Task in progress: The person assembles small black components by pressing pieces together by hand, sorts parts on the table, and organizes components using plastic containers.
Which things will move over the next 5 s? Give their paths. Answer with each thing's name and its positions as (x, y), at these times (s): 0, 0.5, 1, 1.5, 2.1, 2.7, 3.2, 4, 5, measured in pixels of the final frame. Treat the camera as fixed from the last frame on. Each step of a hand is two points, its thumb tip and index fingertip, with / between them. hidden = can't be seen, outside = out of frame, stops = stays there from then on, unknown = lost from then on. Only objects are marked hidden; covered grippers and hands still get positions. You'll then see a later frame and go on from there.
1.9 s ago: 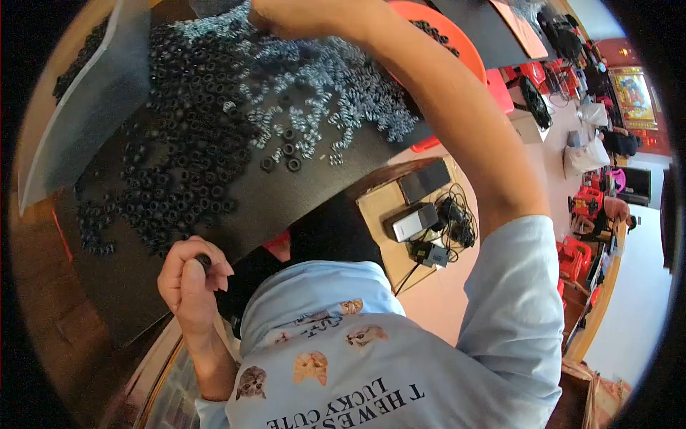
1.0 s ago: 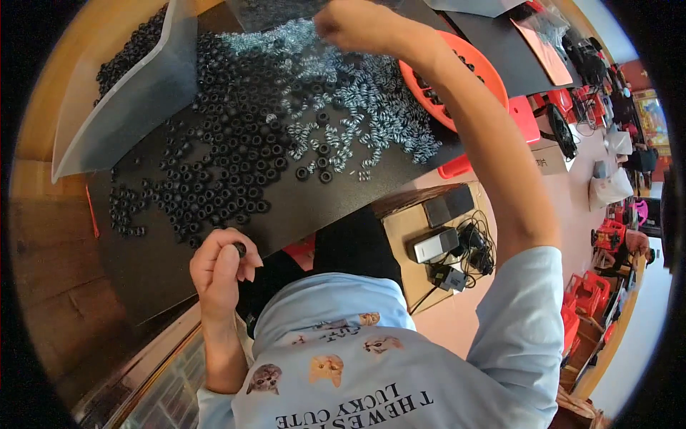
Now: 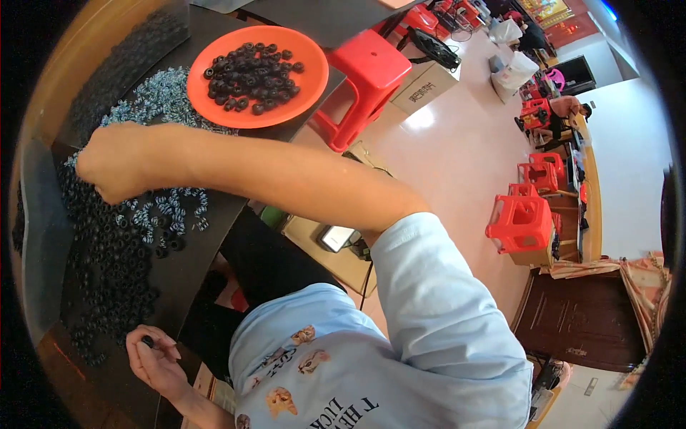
black round plastic housing: (148, 341) (143, 341) (149, 329) (142, 332) (144, 329) (142, 324) (147, 327) (135, 333) (139, 335)
small black plastic plunger: hidden hidden hidden hidden hidden hidden hidden (122, 321) (137, 332)
right hand: (109, 192)/(108, 179) (113, 259)/(113, 254) (138, 319)/(139, 316) (151, 335)/(130, 328) (153, 327)/(129, 328) (82, 258)/(76, 260) (87, 243)/(82, 242) (123, 318)/(115, 315) (143, 325)/(132, 333)

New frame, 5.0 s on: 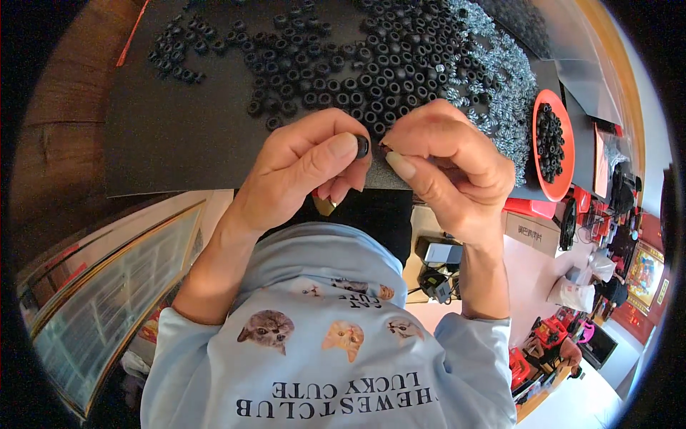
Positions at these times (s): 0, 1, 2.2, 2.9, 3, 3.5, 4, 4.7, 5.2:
black round plastic housing: (360, 146) (360, 147) (365, 154) (356, 158) (361, 166) (363, 194) (353, 186) hidden hidden
small black plastic plunger: (387, 149) (375, 150) (376, 160) (364, 163) (365, 173) (370, 197) (359, 191) hidden hidden
left hand: (346, 135)/(364, 154) (343, 132)/(366, 156) (354, 144)/(366, 167) (341, 141)/(345, 177) (342, 144)/(339, 183) (356, 174)/(338, 205) (344, 167)/(329, 198) (340, 145)/(339, 188) (357, 155)/(349, 191)
right hand: (400, 156)/(397, 146) (379, 160)/(387, 148) (375, 170)/(381, 150) (360, 181)/(349, 128) (362, 189)/(352, 137) (356, 205)/(363, 176) (364, 196)/(379, 181) (566, 152)/(566, 143) (474, 69)/(470, 53)

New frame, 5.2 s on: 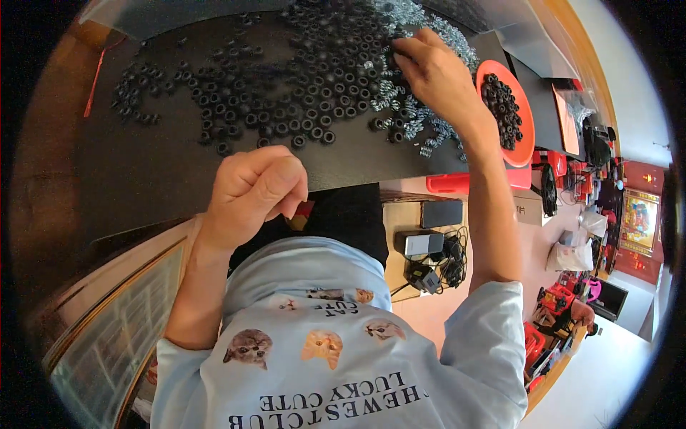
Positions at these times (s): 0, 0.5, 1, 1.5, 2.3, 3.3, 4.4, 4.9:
tangled metal springs: hidden hidden (358, 65) (372, 56) (405, 34) (385, 30) (391, 40) (376, 43)
left hand: (293, 161)/(296, 196) (301, 169)/(299, 200) (301, 169)/(299, 198) (327, 171)/(321, 180) (393, 11)/(400, 56) (385, 33)/(371, 59) (383, 34)/(371, 53) (387, 44)/(365, 45)
right hand: (404, 56)/(398, 43) (390, 68)/(380, 59) (386, 71)/(376, 58) (380, 64)/(384, 53) (429, 22)/(413, 60) (391, 29)/(387, 58) (427, 41)/(406, 55) (390, 36)/(396, 52)

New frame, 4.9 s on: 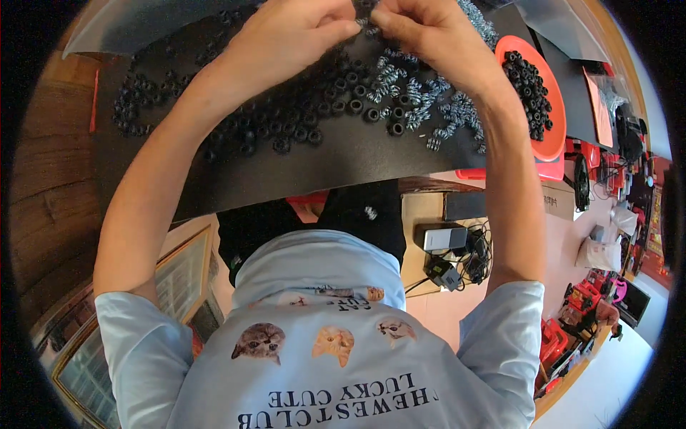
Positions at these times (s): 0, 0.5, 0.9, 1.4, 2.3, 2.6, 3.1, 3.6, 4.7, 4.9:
left hand: (374, 22)/(351, 26) (344, 27)/(332, 25) (295, 103)/(287, 97) (320, 202)/(311, 197) (308, 191)/(299, 187) (305, 183)/(296, 183) (304, 181)/(295, 181) (302, 179)/(293, 179) (273, 192)/(272, 188) (271, 190)/(271, 190)
right hand: (380, 12)/(391, 30) (367, 83)/(367, 53) (353, 86)/(345, 50) (361, 87)/(361, 58) (344, 97)/(336, 79) (279, 93)/(274, 65) (282, 50)/(266, 39) (281, 53)/(258, 46) (307, 70)/(297, 64) (316, 104)/(310, 98)

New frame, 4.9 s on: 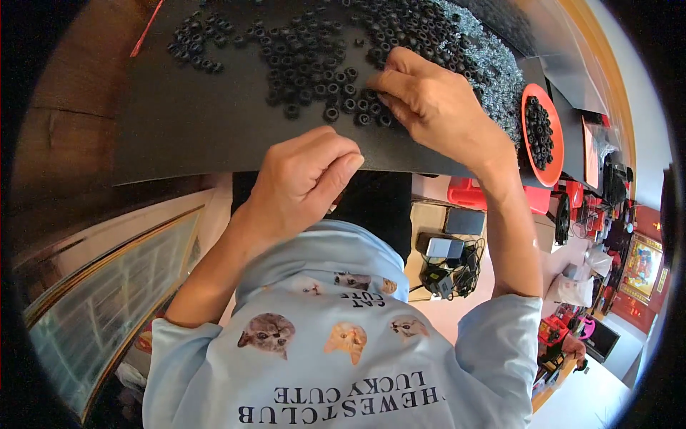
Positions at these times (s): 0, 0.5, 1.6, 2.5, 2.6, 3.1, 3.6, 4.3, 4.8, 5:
black round plastic housing: hidden (394, 96) (397, 154) (391, 134) (391, 135) (388, 135) (386, 135) (383, 121) (375, 116) (372, 114)
small metal spring: hidden hidden hidden hidden hidden hidden hidden (392, 113) (381, 112) (377, 111)
left hand: (354, 160)/(351, 160) (351, 154)/(347, 152) (382, 150)/(397, 145) (392, 135)/(390, 145) (390, 134)/(389, 144) (390, 137)/(386, 146) (388, 137)/(385, 146) (373, 112)/(387, 125) (368, 108)/(383, 115) (373, 110)/(388, 118)
right hand: (400, 99)/(397, 92) (407, 108)/(399, 88) (409, 168)/(414, 140) (491, 54)/(483, 42) (487, 48)/(481, 37) (481, 41)/(472, 33) (482, 44)/(477, 38) (401, 101)/(395, 115) (390, 140)/(386, 105) (391, 131)/(387, 97)

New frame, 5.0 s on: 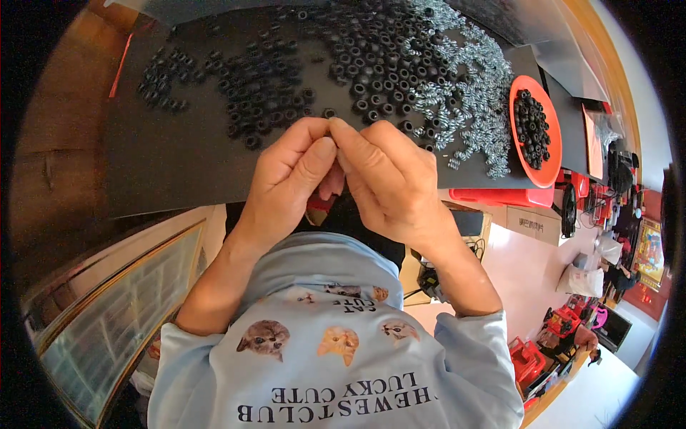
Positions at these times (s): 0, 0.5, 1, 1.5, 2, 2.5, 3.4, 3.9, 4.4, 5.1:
black round plastic housing: (327, 140) (320, 136) (320, 138) (317, 142) (316, 146) (318, 145) (320, 153) (325, 156) (329, 158) (327, 163)
small black plastic plunger: hidden hidden hidden (330, 119) (346, 130) (346, 132) (328, 150) (330, 155) (336, 156) (339, 170)
left hand: (326, 137)/(348, 139) (305, 132)/(326, 142) (304, 136)/(324, 141) (299, 137)/(323, 144) (298, 142)/(323, 148) (300, 141)/(325, 147) (305, 144)/(327, 155) (308, 145)/(333, 160) (313, 149)/(332, 166) (309, 150)/(333, 167)
right hand: (350, 154)/(337, 121) (331, 51)/(326, 48) (320, 45)/(312, 39) (337, 112)/(336, 115) (358, 123)/(343, 113) (350, 137)/(338, 124) (341, 154)/(335, 145) (342, 160)/(337, 154) (347, 161)/(343, 152) (338, 178)/(345, 164)

